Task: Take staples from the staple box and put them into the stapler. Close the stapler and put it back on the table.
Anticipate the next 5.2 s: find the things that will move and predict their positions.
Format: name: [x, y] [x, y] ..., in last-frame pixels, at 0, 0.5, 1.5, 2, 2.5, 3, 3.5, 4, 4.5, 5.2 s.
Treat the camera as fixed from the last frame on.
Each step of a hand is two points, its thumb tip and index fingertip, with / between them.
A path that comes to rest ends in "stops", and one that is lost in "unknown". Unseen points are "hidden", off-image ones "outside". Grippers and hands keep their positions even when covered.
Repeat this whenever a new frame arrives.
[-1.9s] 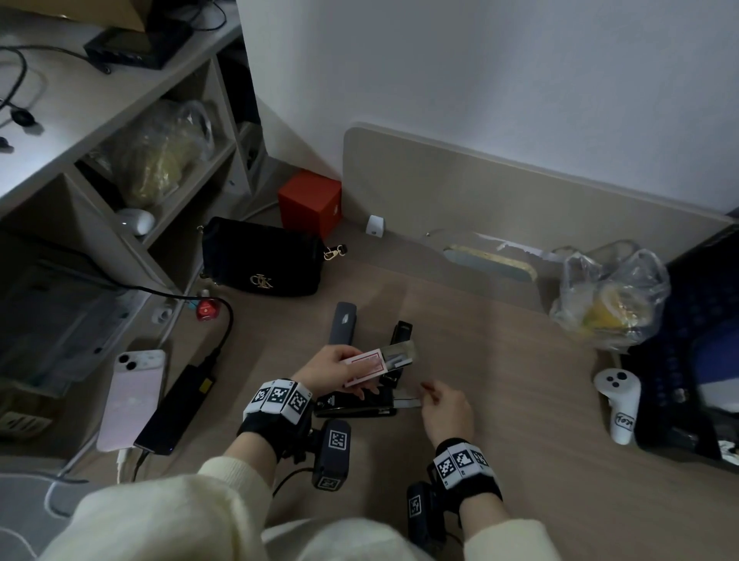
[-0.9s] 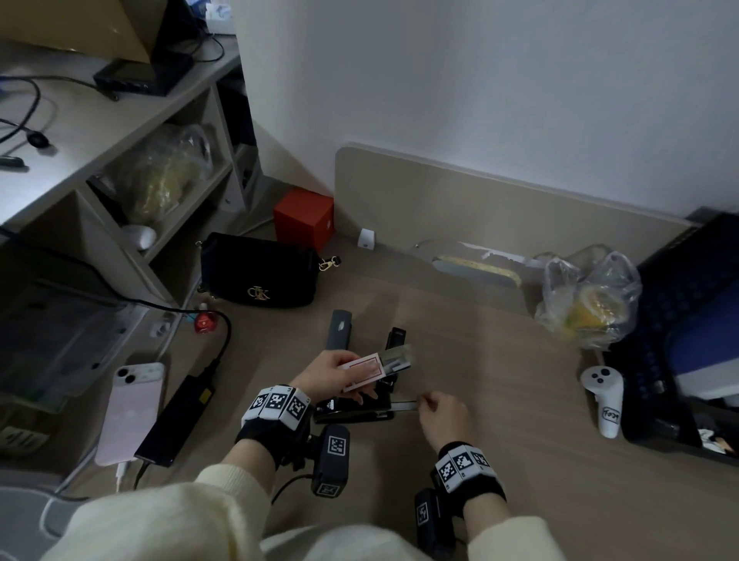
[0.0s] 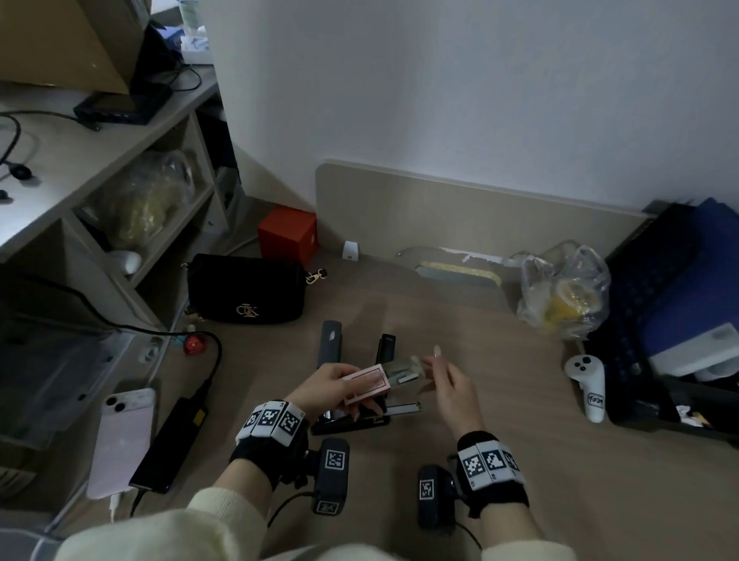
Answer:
red and white staple box: [381, 378] [390, 358] [427, 353] [474, 337] [464, 372] [471, 378] [445, 400] stops
large black stapler: [351, 418] [351, 418] [351, 418] [351, 418] [351, 418] [351, 418] [356, 412] [364, 398] [374, 377] [381, 356]
left hand: [381, 374]/[380, 389] [385, 365]/[387, 376] [400, 362]/[400, 362] [385, 342]/[380, 346] [359, 352]/[361, 355] [373, 360]/[366, 358] [390, 414]/[377, 395] [377, 410]/[369, 399] [388, 391]/[385, 378] [404, 340]/[397, 336]
right hand: [437, 351]/[414, 368] [421, 339]/[409, 365] [417, 346]/[419, 362] [455, 347]/[449, 362] [460, 385]/[455, 408] [481, 396]/[487, 403] [468, 404]/[476, 397] [459, 393]/[459, 388] [432, 348]/[417, 350] [432, 318]/[429, 318]

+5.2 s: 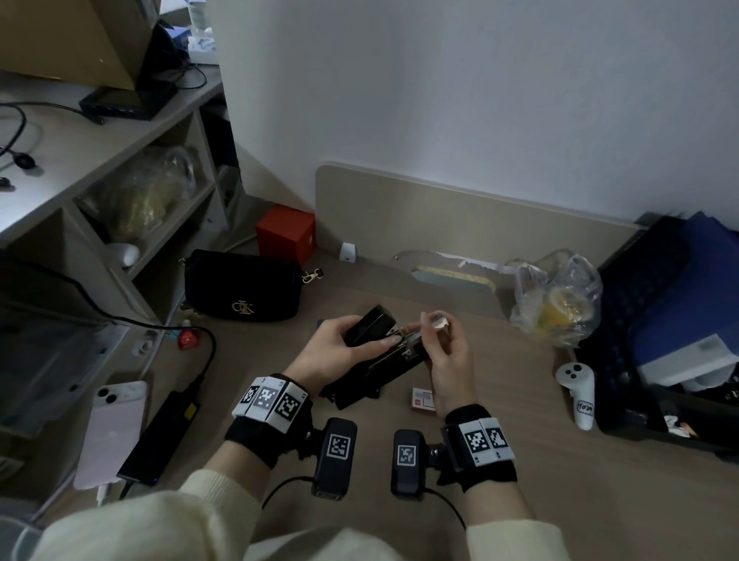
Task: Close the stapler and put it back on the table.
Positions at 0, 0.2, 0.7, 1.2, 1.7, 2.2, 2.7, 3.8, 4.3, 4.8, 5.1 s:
large black stapler: [373, 355] [376, 353] [372, 345] [369, 343] [374, 343] [375, 338] [375, 338] [383, 325] [379, 319] stops
left hand: [395, 339]/[389, 335] [400, 335]/[392, 335] [397, 318]/[391, 323] [396, 319]/[390, 318] [403, 325]/[400, 318] [402, 327]/[402, 309] [402, 331]/[402, 314] [402, 354]/[386, 344] [398, 348]/[376, 343] stops
right hand: [424, 318]/[421, 319] [432, 313]/[429, 309] [406, 315]/[415, 292] [391, 322]/[418, 289] [401, 319]/[422, 298] [403, 317]/[408, 306] [400, 314]/[409, 309] [418, 302]/[424, 302] [414, 299]/[417, 300] stops

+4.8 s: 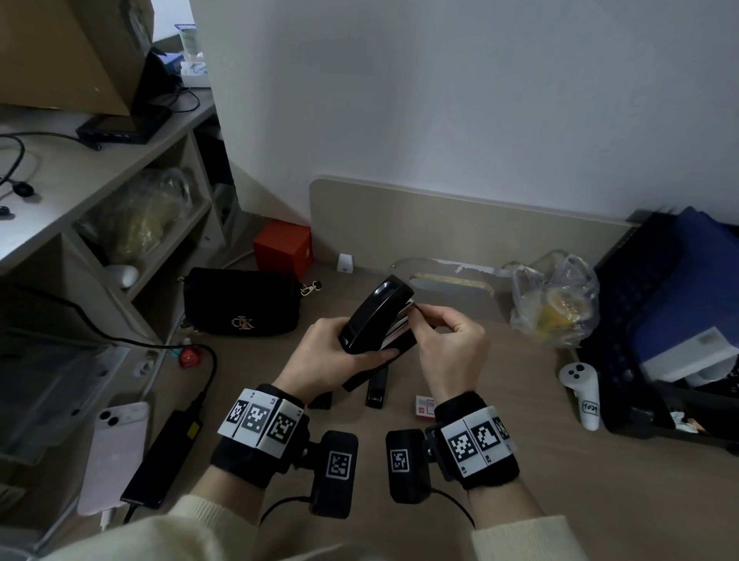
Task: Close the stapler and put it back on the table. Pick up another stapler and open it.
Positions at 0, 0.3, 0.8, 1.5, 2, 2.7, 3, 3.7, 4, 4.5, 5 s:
large black stapler: [376, 324] [379, 324] [381, 327] [375, 332] [421, 328] [428, 352] stops
slim black stapler: [378, 387] [378, 387] [378, 387] [378, 387] [380, 374] [381, 363] [387, 357] [380, 375] [378, 386] [382, 415] [381, 429]
left hand: [396, 351]/[378, 344] [396, 351]/[377, 347] [397, 355]/[377, 350] [387, 352]/[371, 345] [421, 354]/[416, 342] [390, 370]/[366, 348] [384, 372]/[381, 362] [369, 364]/[358, 352] [366, 374]/[361, 363] [391, 398]/[390, 393] [352, 400]/[355, 409]
right hand: [409, 301]/[414, 303] [409, 305]/[413, 308] [410, 310]/[414, 315] [413, 315]/[409, 331] [409, 318]/[419, 334] [423, 335]/[427, 351] [434, 327]/[448, 333] [381, 380]/[391, 371] [379, 386]/[379, 376] [393, 399]/[385, 411] [412, 414]/[409, 424]

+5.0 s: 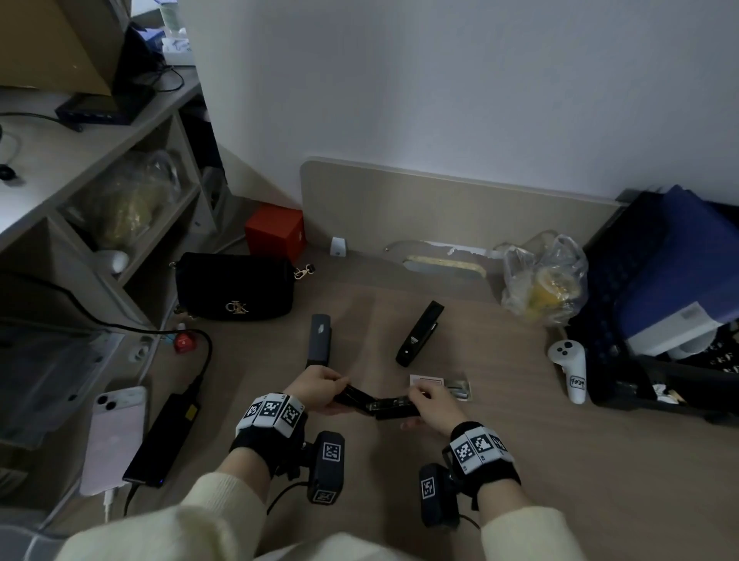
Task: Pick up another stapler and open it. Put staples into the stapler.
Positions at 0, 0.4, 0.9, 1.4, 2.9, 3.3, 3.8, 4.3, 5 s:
slim black stapler: [376, 406] [371, 415] stops
short silver staple strip: hidden hidden hidden hidden hidden [417, 377] [388, 384] [386, 386] [391, 417]
left hand: [348, 379]/[351, 388] [322, 394]/[335, 401] [316, 395]/[311, 394] [308, 402]/[305, 401] [354, 377]/[354, 386] [377, 361]/[379, 378] [394, 366]/[391, 396] [391, 366]/[385, 391] [349, 393]/[354, 405]
right hand: [406, 391]/[403, 401] [420, 401]/[420, 405] [408, 412]/[413, 418] [419, 399]/[421, 403] [453, 396]/[457, 395] [417, 378]/[419, 373] [386, 391]/[391, 380] [380, 391]/[378, 384] [389, 416]/[389, 413]

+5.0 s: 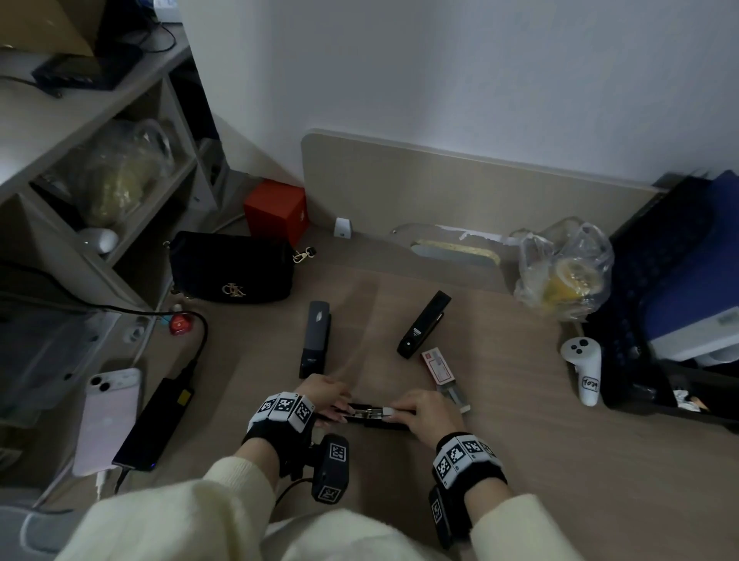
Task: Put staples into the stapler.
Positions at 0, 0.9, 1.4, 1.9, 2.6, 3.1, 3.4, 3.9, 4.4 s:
short silver staple strip: [388, 412] [391, 416] [393, 415] hidden hidden hidden [384, 388] [388, 397] [395, 402]
left hand: [345, 386]/[350, 397] [348, 384]/[355, 397] [343, 387]/[348, 398] [340, 389]/[345, 400] [343, 385]/[343, 403] [357, 372]/[359, 393] [385, 373]/[381, 393] [385, 389]/[381, 410] [376, 380]/[381, 404]
right hand: [386, 411]/[387, 407] [391, 414]/[386, 406] [398, 435]/[396, 429] [384, 414]/[408, 420] [386, 416]/[409, 422] [386, 398]/[401, 404] [376, 393]/[387, 390] [376, 402]/[379, 391] [390, 404]/[387, 396]

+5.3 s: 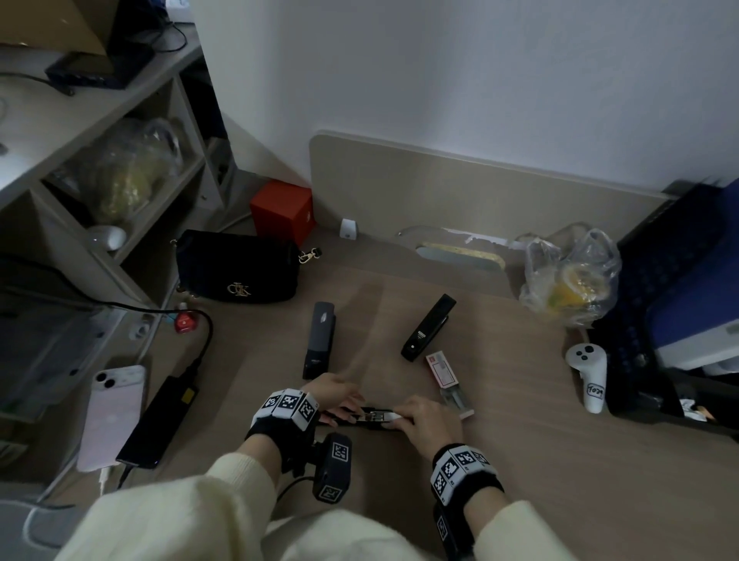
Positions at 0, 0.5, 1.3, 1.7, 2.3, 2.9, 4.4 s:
short silver staple strip: hidden hidden hidden hidden [425, 373] [387, 383] [409, 416]
left hand: [356, 382]/[364, 399] [356, 383]/[364, 398] [358, 384]/[365, 398] [356, 379]/[361, 391] [377, 362]/[382, 383] [385, 374]/[384, 398] [351, 387]/[355, 404]
right hand: [385, 416]/[389, 413] [390, 422]/[387, 415] [431, 395]/[442, 399] [423, 394]/[440, 400] [420, 373]/[420, 383] [387, 377]/[387, 396] [401, 419]/[408, 415]

